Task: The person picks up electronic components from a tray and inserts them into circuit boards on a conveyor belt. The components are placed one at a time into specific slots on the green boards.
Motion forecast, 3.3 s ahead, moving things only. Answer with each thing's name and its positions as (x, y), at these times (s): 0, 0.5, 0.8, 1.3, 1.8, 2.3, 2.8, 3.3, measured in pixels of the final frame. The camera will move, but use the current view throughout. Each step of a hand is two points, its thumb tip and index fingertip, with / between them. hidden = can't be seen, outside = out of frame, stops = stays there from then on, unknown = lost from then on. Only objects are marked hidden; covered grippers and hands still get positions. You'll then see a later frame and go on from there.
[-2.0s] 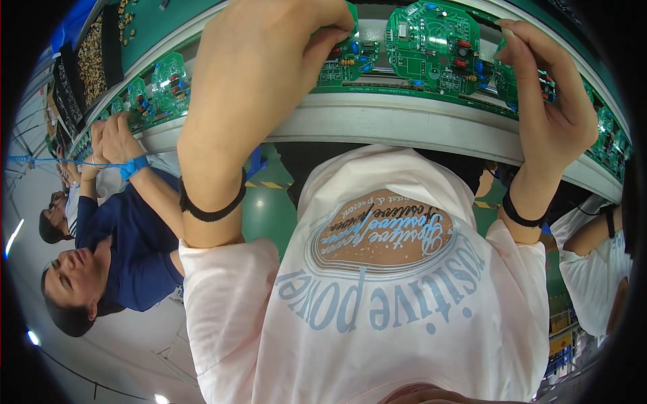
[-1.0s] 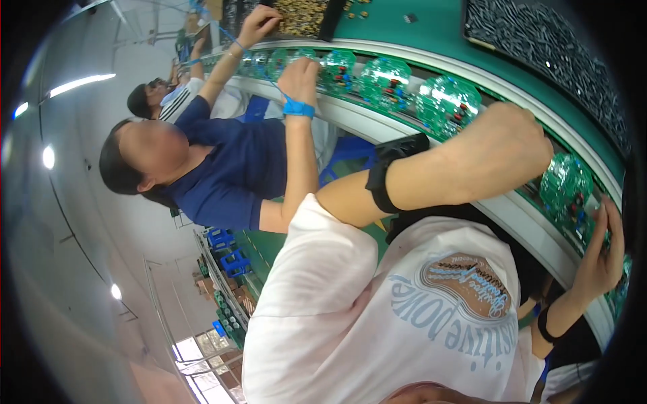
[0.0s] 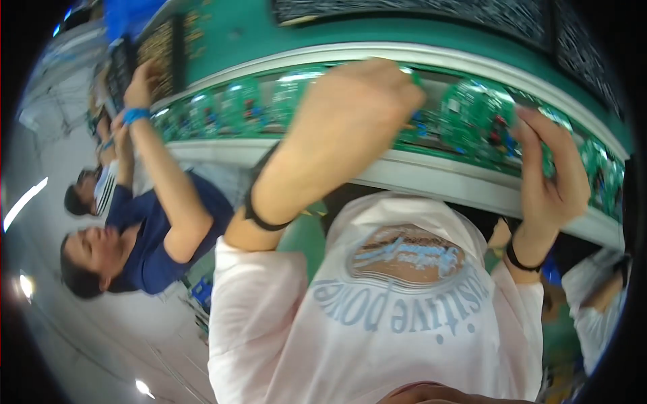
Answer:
left hand: (399, 110)/(407, 103) (394, 99)/(407, 92) (395, 101)/(409, 94) (405, 105)/(422, 101) outside outside outside outside
right hand: (522, 119)/(526, 111) (530, 132)/(535, 116) (531, 136)/(535, 120) (536, 138)/(540, 122) (531, 112)/(532, 99) outside outside (444, 86)/(413, 78)

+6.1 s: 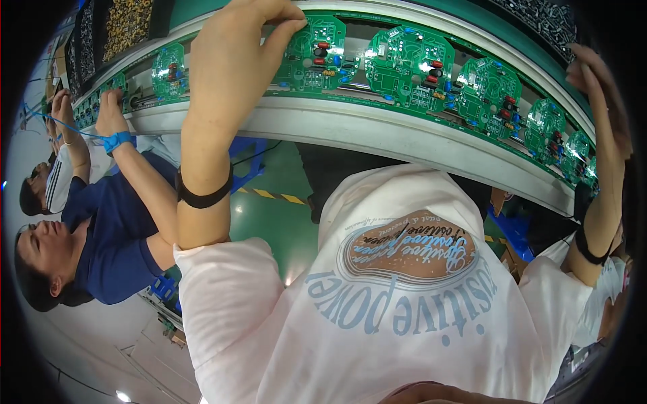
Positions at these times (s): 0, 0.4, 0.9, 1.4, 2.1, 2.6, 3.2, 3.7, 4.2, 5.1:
small black capacitor: hidden (542, 112) (521, 81) (522, 87) (503, 79) (474, 82) (445, 91) (452, 91) (453, 96) hidden
small black capacitor: hidden hidden hidden hidden hidden hidden hidden hidden (320, 59) (338, 74)
left hand: (298, 20)/(294, 15) (302, 16)/(299, 10) (303, 15)/(297, 10) (304, 18)/(297, 13) outside unknown

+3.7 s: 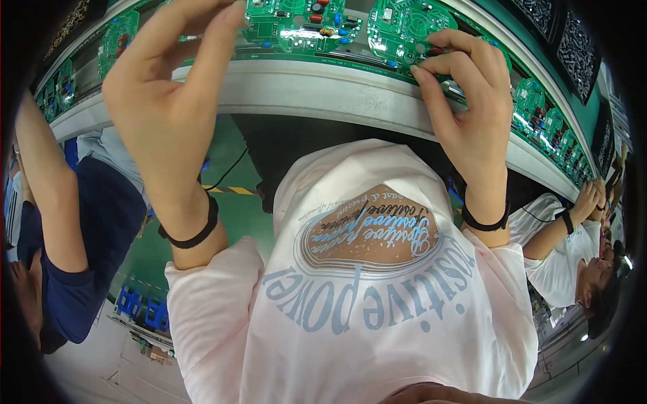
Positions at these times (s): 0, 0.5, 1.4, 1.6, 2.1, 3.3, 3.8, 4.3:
small black capacitor: hidden (272, 28) (290, 47) (287, 47) hidden hidden hidden hidden
small black capacitor: hidden hidden hidden hidden hidden (556, 82) (463, 62) (459, 55)
left hand: (225, 18)/outside (249, 35)/(264, 14) (272, 53)/(274, 42) (275, 51)/(274, 44) (293, 63)/(292, 53) unknown
right hand: (423, 71)/(428, 67) (427, 75)/(433, 72) (569, 80)/(570, 68) unknown

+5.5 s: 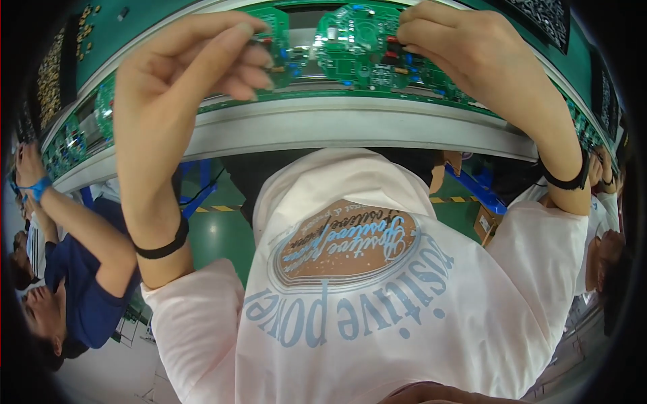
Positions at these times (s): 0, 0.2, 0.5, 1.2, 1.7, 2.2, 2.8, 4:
small black capacitor: (259, 37) (260, 39) (244, 40) (252, 42) (275, 46) (299, 50) hidden hidden
left hand: (224, 43)/(241, 29) (221, 45)/(245, 27) (228, 49)/(251, 26) (228, 57)/(242, 31) (279, 45)/(281, 35) (288, 48)/(293, 34) (297, 44)/(304, 31) (321, 50)/(324, 41)
right hand: (414, 44)/(405, 29) (427, 49)/(416, 34) (421, 54)/(418, 38) (410, 60)/(407, 45) (437, 71)/(431, 57) (500, 104)/(494, 92) (487, 79)/(486, 67) (511, 73)/(504, 57)

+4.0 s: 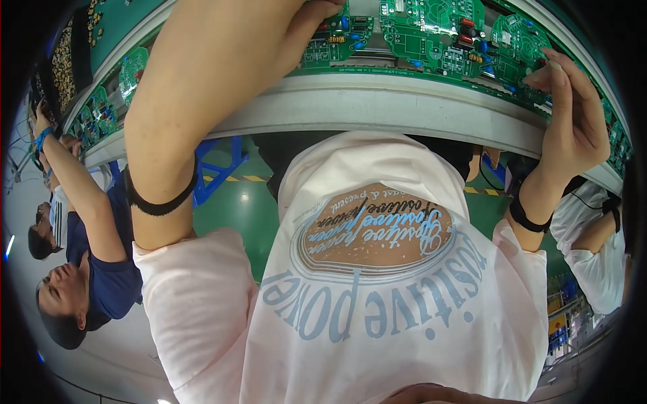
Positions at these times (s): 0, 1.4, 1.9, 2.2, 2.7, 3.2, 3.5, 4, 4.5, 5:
green circuit board panel: (370, 33) (370, 33) (370, 33) (375, 2) (380, 6) (390, 11) (398, 5) (435, 30) (489, 16) (489, 16)
green circuit board panel: (541, 66) (541, 66) (541, 66) (549, 75) (551, 78) (555, 87) (569, 92) (570, 97) (569, 101) hidden
green circuit board panel: hidden (154, 64) (154, 64) (154, 64) (154, 64) (154, 64) (154, 64) (154, 64) (154, 64) (174, 57)
left hand: (361, 18)/(363, 8) (303, 15)/(309, 5) (313, 14)/(318, 3) (345, 34)/(343, 6) (343, 52)/(342, 20) (351, 58)/(349, 25) (355, 54)/(355, 21) (404, 52)/(407, 35) (350, 58)/(336, 6) (233, 87)/(173, 71)
right hand: (560, 71)/(554, 53) (503, 96)/(504, 53) (502, 66)/(498, 27) (488, 31)/(480, 4) (490, 29)/(485, 11) (502, 40)/(498, 21) (528, 51)/(525, 31) (539, 60)/(534, 38) (561, 62)/(545, 36) (283, 8)/(207, 19)

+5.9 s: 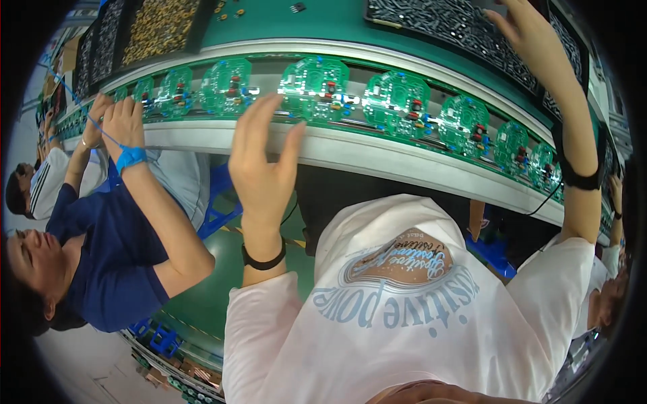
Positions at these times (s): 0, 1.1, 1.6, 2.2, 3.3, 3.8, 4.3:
small black capacitor: hidden (491, 28) (400, 77) (415, 84) hidden hidden hidden
left hand: (302, 126)/(282, 97) outside outside (342, 33)/(341, 27) (302, 60)/(312, 49) (318, 63)/(319, 56) (319, 69)/(320, 60)
right hand: (484, 27)/(470, 2) (502, 30)/(487, 25) (418, 82)/(403, 62) (426, 88)/(426, 82) unknown

